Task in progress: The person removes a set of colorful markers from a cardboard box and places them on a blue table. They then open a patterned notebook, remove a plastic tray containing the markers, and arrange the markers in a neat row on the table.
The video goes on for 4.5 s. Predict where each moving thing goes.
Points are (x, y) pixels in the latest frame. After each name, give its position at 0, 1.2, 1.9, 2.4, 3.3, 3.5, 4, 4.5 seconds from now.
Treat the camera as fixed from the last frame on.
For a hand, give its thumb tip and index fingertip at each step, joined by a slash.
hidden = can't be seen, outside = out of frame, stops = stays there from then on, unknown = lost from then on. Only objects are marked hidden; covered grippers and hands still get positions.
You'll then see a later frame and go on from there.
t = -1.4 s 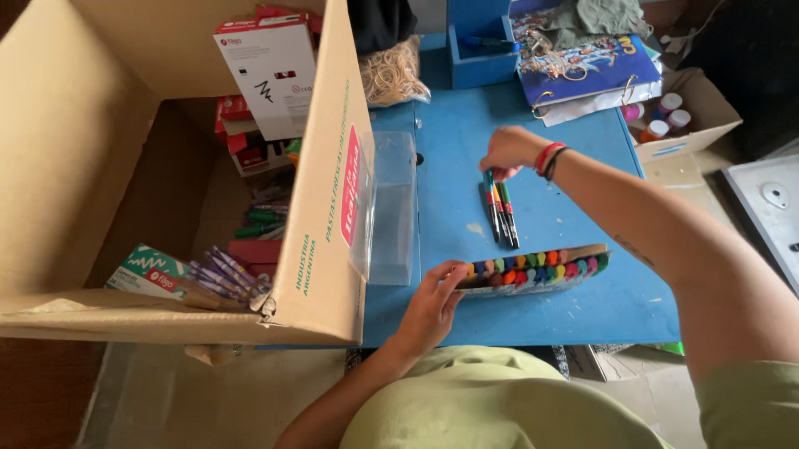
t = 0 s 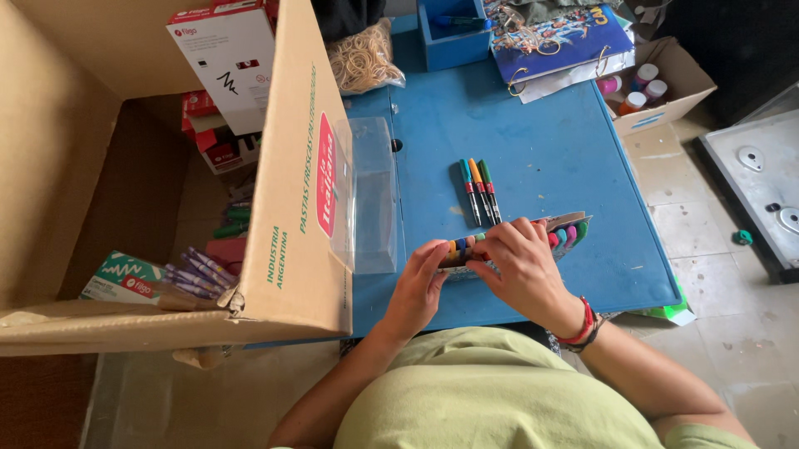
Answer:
patterned cardboard marker pack: (514, 246) (514, 249) (530, 250) (531, 252) (519, 260) (521, 260) (530, 258) (534, 254)
left hand: (446, 272)/(449, 243) (445, 274)/(450, 251) (510, 265)/(504, 255) (480, 263)/(486, 265) (459, 155)/(481, 139) (472, 176)/(472, 159) (462, 169)/(458, 163) (530, 235)/(529, 239)
right hand: (471, 261)/(481, 253) (517, 150)/(514, 146) (553, 255)/(555, 228) (555, 250)/(557, 227) (558, 257)/(562, 237) (560, 258)/(562, 236) (559, 260)/(563, 241) (551, 250)/(556, 226)

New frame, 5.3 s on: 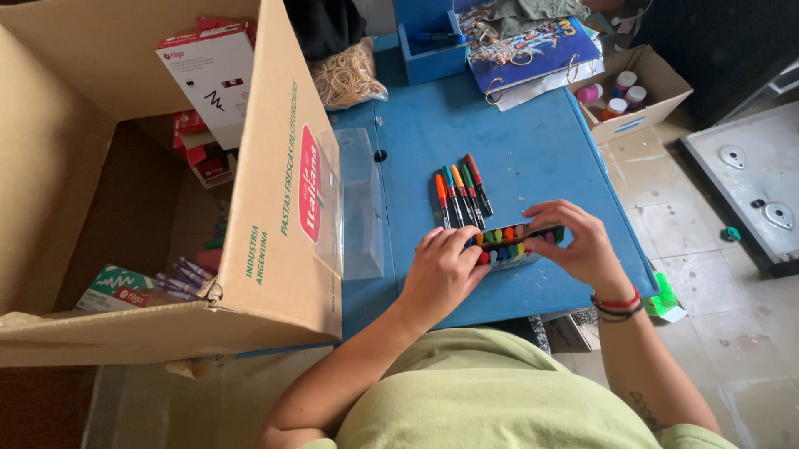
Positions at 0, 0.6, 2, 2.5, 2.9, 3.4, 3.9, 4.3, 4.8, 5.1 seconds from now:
patterned cardboard marker pack: (502, 246) (491, 243) (483, 247) (498, 248) (501, 255) (495, 245) (484, 234) (493, 237) stops
red-capped marker: (483, 258) (481, 253) (476, 176) stops
pale blue-capped marker: hidden hidden (483, 260) (492, 155) (435, 194) (422, 194) stops
blue-capped marker: hidden hidden hidden hidden hidden hidden (487, 234) (481, 203) (444, 186) (447, 190)
left hand: (487, 263)/(477, 252) (466, 262)/(467, 259) (464, 267)/(464, 265) (447, 271)/(461, 271) (452, 271)/(464, 275) (454, 253)/(458, 257) (457, 245)/(458, 244) (456, 257)/(460, 258) stops
right hand: (518, 243)/(526, 226) (477, 258)/(479, 248) (478, 273)/(484, 255) (526, 123)/(515, 112) (434, 158)/(430, 154) (496, 185)/(486, 180) (489, 247)/(492, 230) (508, 190)/(498, 175) (441, 161)/(444, 163) (467, 168)/(469, 168)

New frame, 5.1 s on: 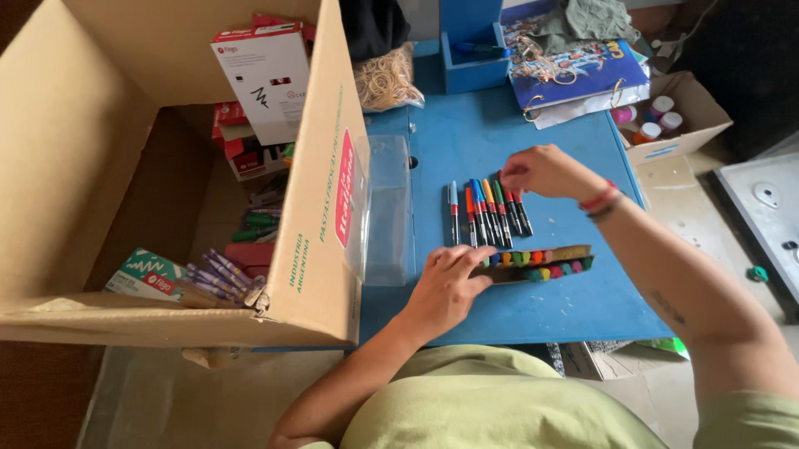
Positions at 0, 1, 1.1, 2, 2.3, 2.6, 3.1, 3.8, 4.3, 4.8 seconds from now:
teal-capped marker: hidden (550, 194) (544, 154) (504, 204) stops
yellow-capped marker: hidden (540, 260) (540, 260) (537, 258) (541, 260) (552, 250) (497, 202) (489, 207) stops
crimson pink-capped marker: hidden hidden hidden hidden hidden hidden (550, 264) (554, 259) (554, 252) (559, 171)
left hand: (483, 279)/(487, 283) (480, 275)/(475, 236) (483, 279)/(470, 234) (484, 276)/(476, 238) (486, 274)/(480, 239) (484, 276)/(481, 242) (479, 280)/(477, 252) (482, 275)/(479, 245) stops
right hand: (502, 187)/(504, 187) (597, 195)/(594, 163) (579, 130)/(571, 113) (546, 271)/(546, 258) (531, 261)/(545, 253) (562, 243)/(566, 241) (484, 170)/(485, 167) (570, 261)/(568, 255) (545, 253)/(559, 252) (547, 133)/(553, 126)

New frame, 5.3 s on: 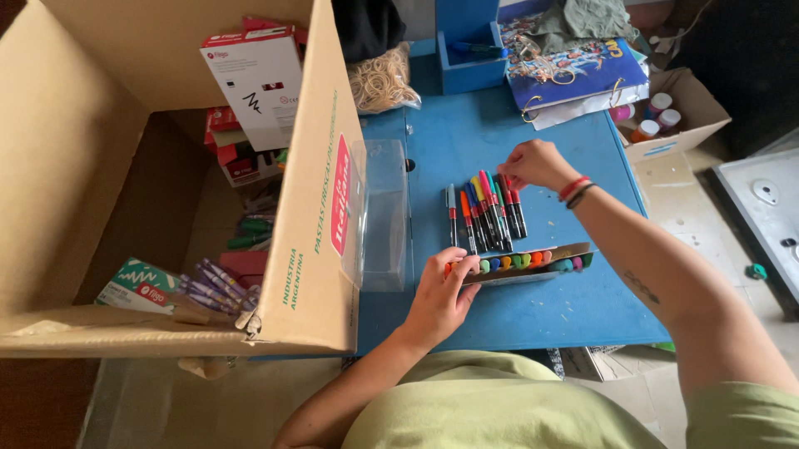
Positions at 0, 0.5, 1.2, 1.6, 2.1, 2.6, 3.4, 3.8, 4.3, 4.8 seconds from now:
turquoise-capped marker: (563, 266) (565, 257) (565, 256) (582, 213) (498, 199) (510, 202) stops
magenta-capped marker: (577, 263) (577, 253) (573, 257) (571, 260) (567, 261) (568, 259) (582, 252) (493, 175) (483, 201) (483, 201)
right hand: (499, 170)/(507, 175) (586, 272)/(585, 257) (554, 258)/(564, 252) (628, 177)/(625, 171) (487, 165)/(489, 164) (586, 188)/(588, 179) (572, 254)/(581, 248) (499, 139)/(494, 144) (484, 168)/(486, 162) (586, 265)/(587, 252)

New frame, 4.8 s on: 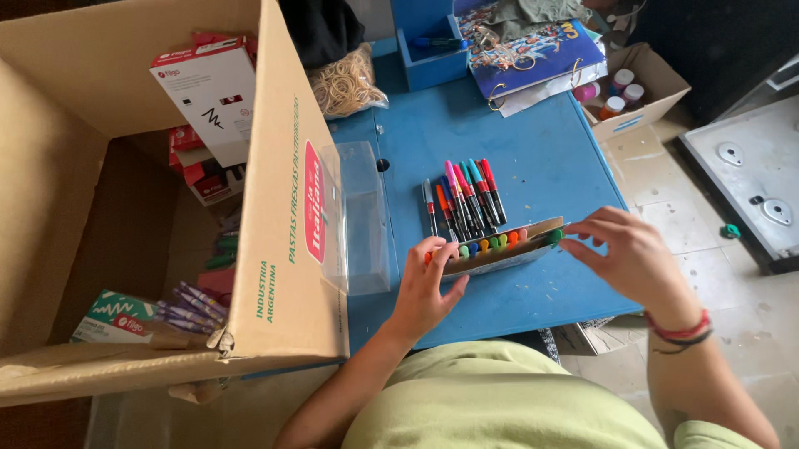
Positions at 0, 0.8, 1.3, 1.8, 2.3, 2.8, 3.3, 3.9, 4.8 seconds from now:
dark green-capped marker: (554, 237) (576, 237) (455, 184) (448, 210) (437, 209) stops
left hand: (466, 276)/(458, 247) (468, 278)/(461, 251) (463, 280)/(459, 251) (461, 278)/(456, 250) (457, 272)/(456, 248) (458, 273)/(437, 241) (454, 275)/(443, 251) (455, 271)/(456, 243) (454, 272)/(435, 235)
right hand: (562, 247)/(562, 233) (618, 224)/(614, 220) (448, 146)/(448, 147) (434, 179)/(436, 162) (552, 203)/(538, 200) (549, 249)/(547, 222) (548, 247)/(545, 224) (530, 243)/(521, 232) (519, 252)/(520, 239)

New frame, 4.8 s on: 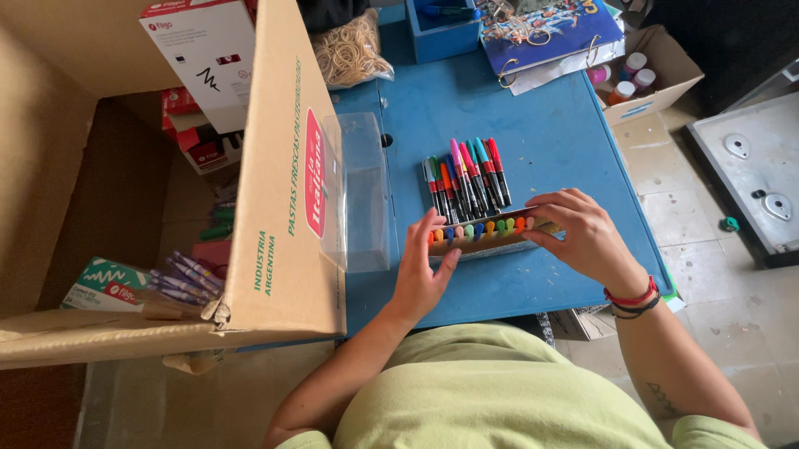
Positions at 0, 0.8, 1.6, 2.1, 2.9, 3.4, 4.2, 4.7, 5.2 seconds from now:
salmon-capped marker: (529, 223) (548, 210) (605, 256) (567, 215) (519, 163) (512, 164) stops
bright orange-capped marker: (521, 223) (519, 220) (518, 217) (518, 218) (522, 224) (517, 215) (587, 123) (519, 161) (522, 161)
left hand: (456, 250)/(438, 211) (455, 248)/(443, 224) stops
right hand: (523, 233)/(525, 220) (546, 214)/(548, 203) (584, 199)/(604, 196) (579, 193)/(578, 191) (528, 181)/(529, 169) (532, 218)/(533, 209) (593, 101)/(599, 81) (512, 138)/(519, 132) (520, 223)/(525, 210)

